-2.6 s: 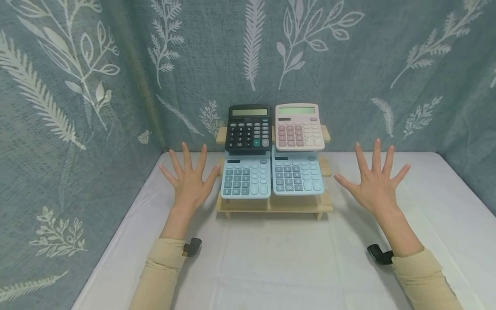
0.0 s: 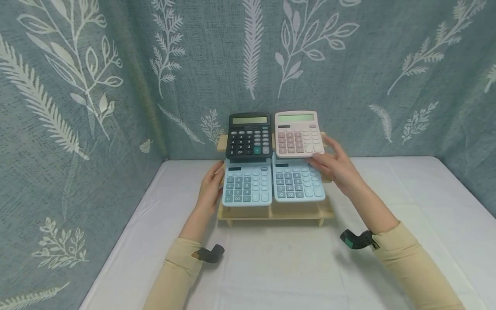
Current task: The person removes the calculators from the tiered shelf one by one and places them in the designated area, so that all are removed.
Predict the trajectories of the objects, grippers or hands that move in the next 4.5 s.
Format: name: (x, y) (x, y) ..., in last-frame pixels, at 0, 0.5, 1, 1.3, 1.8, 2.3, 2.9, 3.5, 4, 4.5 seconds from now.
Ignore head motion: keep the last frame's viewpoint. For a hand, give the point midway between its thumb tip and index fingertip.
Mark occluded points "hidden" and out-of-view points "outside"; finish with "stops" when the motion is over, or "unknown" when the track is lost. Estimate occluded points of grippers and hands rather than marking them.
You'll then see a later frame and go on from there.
pink calculator: (298, 134) (299, 134) (299, 134) (298, 134) (300, 136) (306, 138) (319, 141) (340, 141) (356, 141) (367, 148)
right hand: (307, 145) (305, 144) (304, 144) (304, 144) (307, 145) (313, 148) (326, 152) (345, 153) (360, 154) (370, 159)

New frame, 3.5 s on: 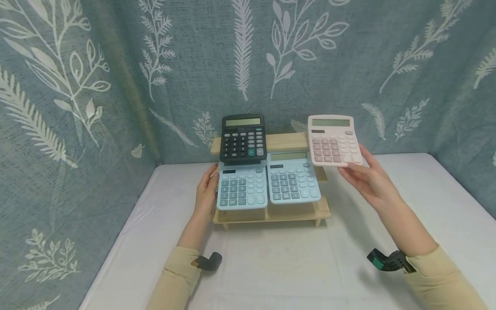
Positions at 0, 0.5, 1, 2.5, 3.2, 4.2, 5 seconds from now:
pink calculator: (334, 140) (350, 140) (361, 147) (366, 167) (363, 171) (361, 174) (361, 174)
right hand: (339, 152) (354, 153) (364, 157) (368, 174) (366, 178) (367, 182) (369, 185)

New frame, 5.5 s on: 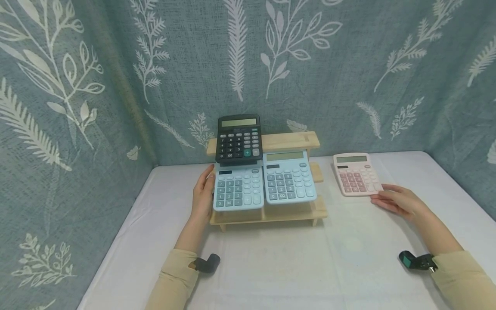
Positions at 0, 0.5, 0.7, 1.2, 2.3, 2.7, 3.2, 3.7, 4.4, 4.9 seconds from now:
right hand: (366, 187) (366, 185) (364, 183) (350, 172) (298, 159) (281, 159) (266, 157) (258, 153) (251, 150) (246, 148)

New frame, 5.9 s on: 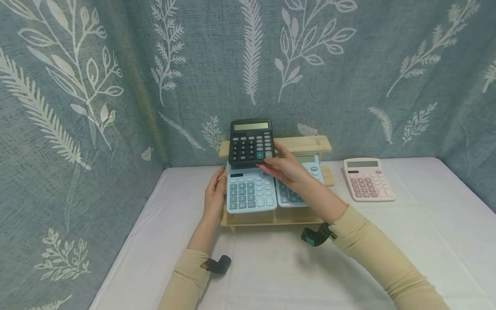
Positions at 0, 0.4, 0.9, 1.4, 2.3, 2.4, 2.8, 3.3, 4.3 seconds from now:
black calculator: (252, 142) (254, 144) (260, 146) (267, 150) (279, 153) (281, 153) (289, 156) (301, 158) (336, 164)
right hand: (258, 151) (262, 152) (269, 154) (277, 158) (290, 162) (292, 162) (300, 165) (314, 167) (347, 175)

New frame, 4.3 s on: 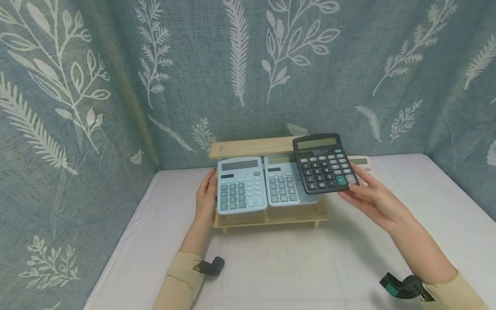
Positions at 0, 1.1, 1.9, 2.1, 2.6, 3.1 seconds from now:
black calculator: (324, 163) (358, 168) (375, 172) (378, 174) (386, 173) (394, 172)
right hand: (335, 173) (370, 182) (385, 182) (387, 186) (396, 186) (404, 184)

